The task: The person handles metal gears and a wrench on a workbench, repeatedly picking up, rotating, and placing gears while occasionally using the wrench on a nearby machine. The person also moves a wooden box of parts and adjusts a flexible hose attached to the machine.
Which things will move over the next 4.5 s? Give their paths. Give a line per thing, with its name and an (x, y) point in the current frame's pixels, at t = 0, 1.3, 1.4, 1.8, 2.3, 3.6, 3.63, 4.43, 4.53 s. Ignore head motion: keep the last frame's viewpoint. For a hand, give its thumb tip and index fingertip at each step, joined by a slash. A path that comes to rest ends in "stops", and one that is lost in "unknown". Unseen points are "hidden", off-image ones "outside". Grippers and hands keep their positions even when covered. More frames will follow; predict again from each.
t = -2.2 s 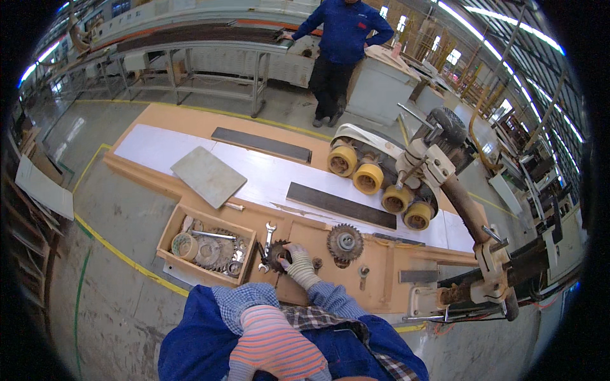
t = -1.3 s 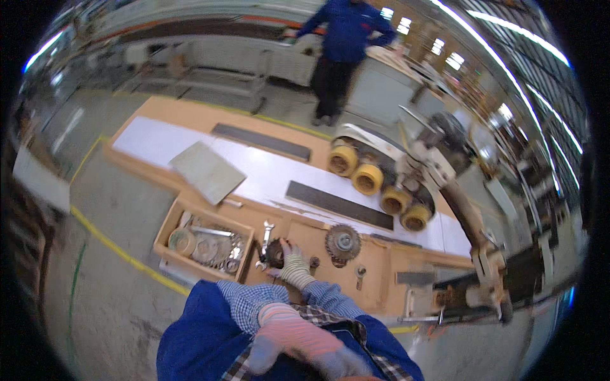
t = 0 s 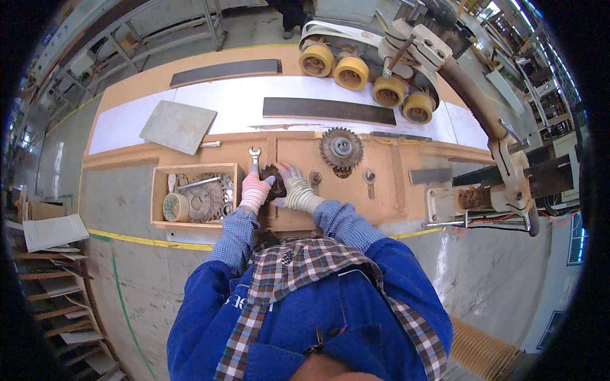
toothed circular saw blade: (274, 182) (261, 167) (270, 170) (300, 186) (346, 172) (415, 177) (411, 176) (430, 187) (416, 184)
left hand: (274, 179)/(258, 167) (253, 160)/(249, 155) (261, 164)/(258, 158) (293, 182)/(286, 175) (283, 173)/(288, 173) (286, 184)/(288, 183) stops
right hand: (275, 204)/(278, 164) (297, 190)/(299, 175) (301, 182)/(302, 174) (315, 180)/(310, 174) (366, 172)/(362, 166) (430, 187)/(425, 179) (424, 185)/(418, 177) (438, 195)/(435, 190) (429, 190)/(428, 186)

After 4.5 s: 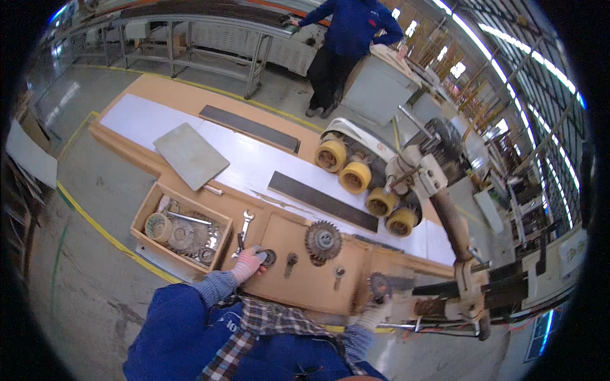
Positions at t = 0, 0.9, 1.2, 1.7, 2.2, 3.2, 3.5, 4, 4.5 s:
toothed circular saw blade: (379, 287) (348, 251) (329, 240) (328, 240) (323, 239) stops
left hand: (265, 255)/(266, 251) (266, 245)/(264, 239) (266, 245)/(264, 240) (266, 246)/(264, 241) (266, 247)/(264, 244) (267, 245)/(264, 239) stops
right hand: (390, 294)/(389, 290) (356, 259)/(356, 257) (337, 247)/(339, 244) (334, 247)/(349, 241) (316, 251)/(329, 235) (317, 249)/(330, 234) (314, 253)/(328, 234) (312, 251)/(335, 224) (312, 250)/(335, 226)

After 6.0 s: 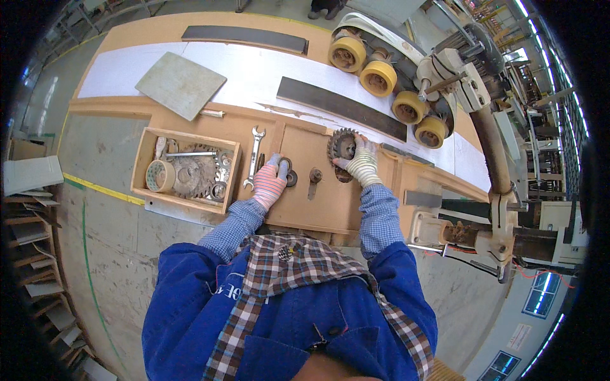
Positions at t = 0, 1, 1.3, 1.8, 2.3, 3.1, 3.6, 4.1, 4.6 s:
dark round flange washer: (291, 178) (291, 178) (291, 178) (291, 178) (291, 178) (291, 178) (314, 173) (350, 147) (350, 147)
left hand: (286, 163)/(281, 157) (286, 163)/(282, 157) (285, 164)/(282, 159) (285, 163)/(282, 156) (286, 164)/(282, 157) (279, 160)/(276, 154) (289, 177)/(291, 165) (292, 169)/(289, 162) (291, 170)/(289, 165)
right hand: (336, 163)/(358, 135) (334, 164)/(356, 136) (334, 164)/(356, 136) (335, 164)/(356, 135) (335, 165)/(356, 136) (302, 187)/(310, 166) (309, 181)/(318, 164) (350, 156)/(354, 140) (347, 154)/(355, 138)

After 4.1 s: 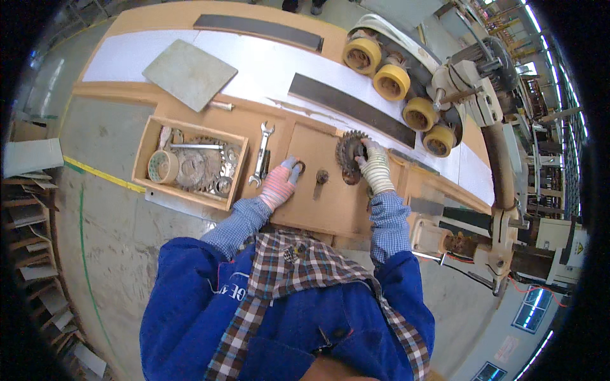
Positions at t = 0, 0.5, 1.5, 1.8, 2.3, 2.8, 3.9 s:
right hand: (358, 159)/(363, 142) (355, 157)/(364, 141) (351, 128)/(379, 121) (362, 131)/(387, 126) (354, 164)/(354, 145) (352, 152)/(366, 141) (360, 117)/(381, 97)

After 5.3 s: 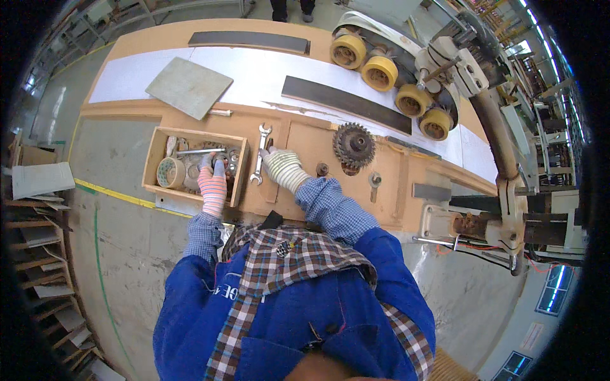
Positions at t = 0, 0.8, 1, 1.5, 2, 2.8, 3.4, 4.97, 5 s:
dark steel bolt: (269, 148) (368, 143) (366, 140) (362, 139) (363, 139) (366, 141) (365, 143) (359, 138) (359, 138)
right hand: (266, 162)/(266, 154) (383, 140)/(377, 142) (375, 132)/(374, 135) (357, 140)/(365, 135) (362, 131)/(374, 129) (358, 141)/(369, 132) (358, 142)/(370, 134) (356, 142)/(362, 135) (357, 144)/(362, 136)

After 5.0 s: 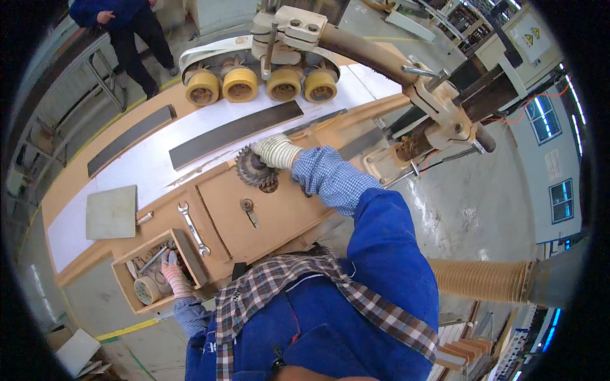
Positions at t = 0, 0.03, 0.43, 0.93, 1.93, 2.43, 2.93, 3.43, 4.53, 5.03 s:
dark steel bolt: (257, 156) (257, 156) (263, 156) (270, 156) (263, 158) stops

